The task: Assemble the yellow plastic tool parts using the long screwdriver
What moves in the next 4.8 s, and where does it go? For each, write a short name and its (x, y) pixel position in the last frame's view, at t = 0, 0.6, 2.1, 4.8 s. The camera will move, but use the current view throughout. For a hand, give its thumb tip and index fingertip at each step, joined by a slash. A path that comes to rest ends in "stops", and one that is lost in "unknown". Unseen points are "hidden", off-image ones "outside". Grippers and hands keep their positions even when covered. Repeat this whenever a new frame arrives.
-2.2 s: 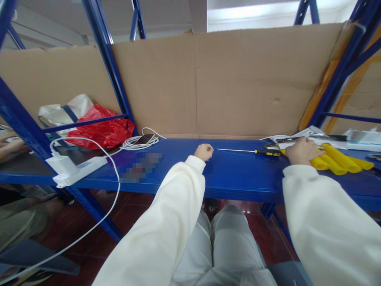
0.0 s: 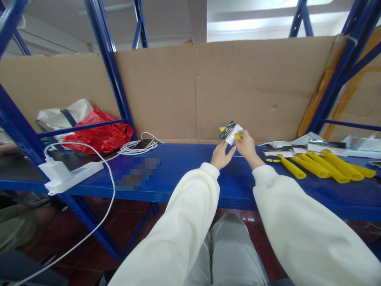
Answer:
yellow plastic T-shaped tool: (238, 137) (227, 156) (206, 150) (211, 155)
black and white cardboard sleeve: (231, 133) (217, 140) (221, 149) (240, 145)
left hand: (232, 147)/(233, 141) (219, 145)/(222, 144) (205, 146)/(200, 141) (212, 149)/(203, 143)
right hand: (236, 139)/(234, 133) (223, 150)/(225, 142) (225, 136)/(234, 144) (243, 148)/(242, 145)

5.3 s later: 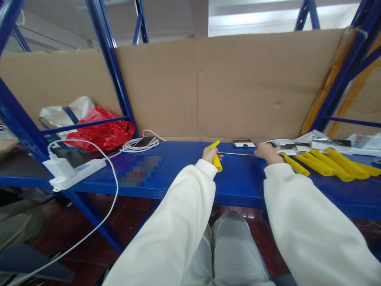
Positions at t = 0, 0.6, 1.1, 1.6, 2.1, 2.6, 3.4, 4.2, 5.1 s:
long screwdriver with black and yellow handle: (250, 155) (253, 155) (250, 154) (250, 152) (250, 147) stops
yellow plastic T-shaped tool: (216, 157) (214, 154) (214, 155) (208, 158) stops
left hand: (218, 151)/(215, 146) (218, 147)/(221, 148) (212, 144)/(214, 144) (211, 151)/(213, 150) (209, 155)/(210, 153) stops
right hand: (256, 151)/(254, 149) (263, 155)/(264, 153) (256, 156)/(258, 155) (258, 155)/(256, 151) (261, 150)/(256, 147) (261, 150)/(257, 146) (261, 150)/(257, 146) (260, 149)/(257, 145) (260, 147)/(256, 144)

